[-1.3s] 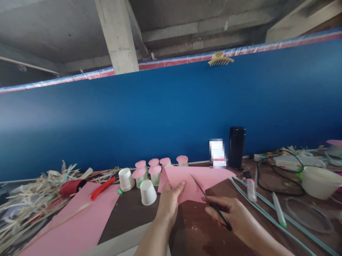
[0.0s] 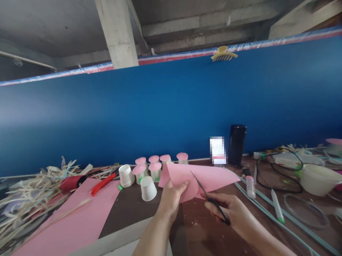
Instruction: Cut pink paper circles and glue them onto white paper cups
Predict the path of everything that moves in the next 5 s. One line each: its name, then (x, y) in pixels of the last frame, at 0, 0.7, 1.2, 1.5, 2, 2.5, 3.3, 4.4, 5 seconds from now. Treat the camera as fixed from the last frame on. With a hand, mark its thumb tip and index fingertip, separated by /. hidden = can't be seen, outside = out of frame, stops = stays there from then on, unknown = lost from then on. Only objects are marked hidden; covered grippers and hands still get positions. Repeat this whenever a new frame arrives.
black-handled scissors: (210, 200) (210, 201) (212, 202) (212, 202) (213, 204) (213, 205) stops
pink paper sheet: (197, 179) (200, 181) (201, 182) (202, 182) (202, 183) (202, 184) (201, 187) stops
left hand: (188, 179)/(185, 173) (186, 181)/(186, 176) (185, 183)/(186, 177) (185, 184)/(186, 177) (185, 184)/(185, 179) (184, 182)/(185, 179) (187, 184)/(187, 181) (191, 189)/(191, 185) (191, 189)/(191, 185)
right hand: (204, 202)/(200, 201) (204, 205)/(206, 212) (205, 207)/(213, 217) (206, 208)/(212, 217) (207, 209)/(210, 215) (207, 210)/(204, 210) (207, 210)/(203, 210) (207, 210)/(207, 219) (207, 210)/(210, 221)

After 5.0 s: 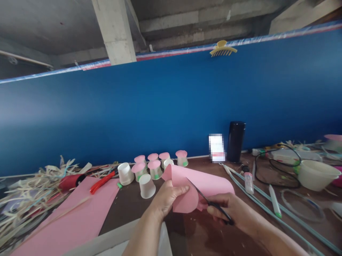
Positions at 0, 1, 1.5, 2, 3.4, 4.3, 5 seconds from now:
black-handled scissors: (210, 203) (211, 206) (211, 207) (212, 209) (212, 210) (211, 195) (212, 194)
pink paper sheet: (200, 185) (198, 187) (198, 188) (197, 189) (198, 191) (206, 169) (204, 170)
left hand: (189, 186)/(190, 182) (190, 192)/(190, 186) (190, 193)/(190, 186) (189, 193)/(190, 188) (190, 195)/(190, 188) (193, 179)/(192, 171) (189, 177)/(189, 173)
right hand: (206, 207)/(208, 217) (208, 211)/(209, 221) (208, 213)/(212, 223) (208, 215)/(210, 224) (209, 217)/(209, 225) (205, 198)/(199, 192) (206, 196)/(201, 190)

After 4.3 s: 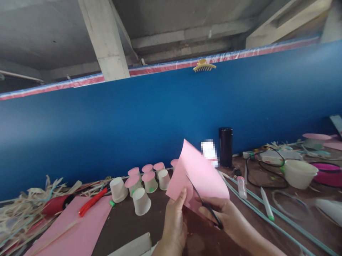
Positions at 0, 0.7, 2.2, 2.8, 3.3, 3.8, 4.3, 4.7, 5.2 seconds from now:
pink paper sheet: (198, 178) (196, 178) (198, 183) (199, 184) (199, 186) stops
right hand: (198, 209)/(193, 202) (199, 206)/(195, 200) (203, 208)/(196, 200) (205, 212)/(196, 203) (206, 209)/(197, 202) (204, 206)/(197, 201) stops

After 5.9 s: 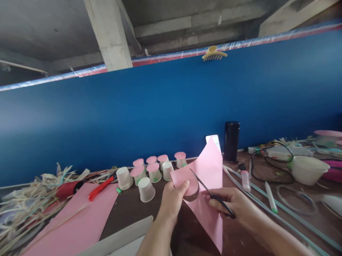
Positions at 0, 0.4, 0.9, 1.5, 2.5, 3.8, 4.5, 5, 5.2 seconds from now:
pink paper sheet: (209, 179) (211, 179) (212, 179) (212, 179) (211, 179) (214, 178) stops
right hand: (208, 199)/(201, 194) (209, 199)/(202, 195) (209, 198)/(202, 195) (209, 198)/(202, 193) (206, 202)/(202, 200) (208, 200)/(205, 201) (209, 202)/(207, 204) (209, 201)/(208, 207) (209, 201)/(208, 207)

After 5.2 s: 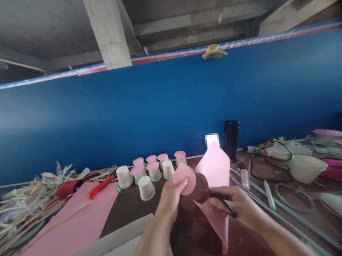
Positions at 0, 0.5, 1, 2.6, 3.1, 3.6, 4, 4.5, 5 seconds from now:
left hand: (187, 178)/(189, 175) (186, 177)/(188, 175) (186, 176)/(187, 177) (188, 175)/(189, 182) (186, 175)/(187, 184) (185, 175)/(187, 175) (187, 176)/(187, 177) (185, 175)/(188, 175) (183, 174)/(185, 174)
right hand: (209, 199)/(208, 205) (208, 199)/(204, 199) (208, 198)/(202, 192) unknown

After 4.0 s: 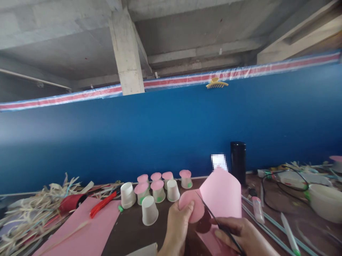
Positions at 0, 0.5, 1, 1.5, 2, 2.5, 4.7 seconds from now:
right hand: (212, 230)/(212, 235) (212, 231)/(214, 239) (212, 232)/(210, 236) (213, 229)/(207, 226) (213, 229)/(209, 227) (213, 228)/(209, 227) (214, 229)/(209, 223)

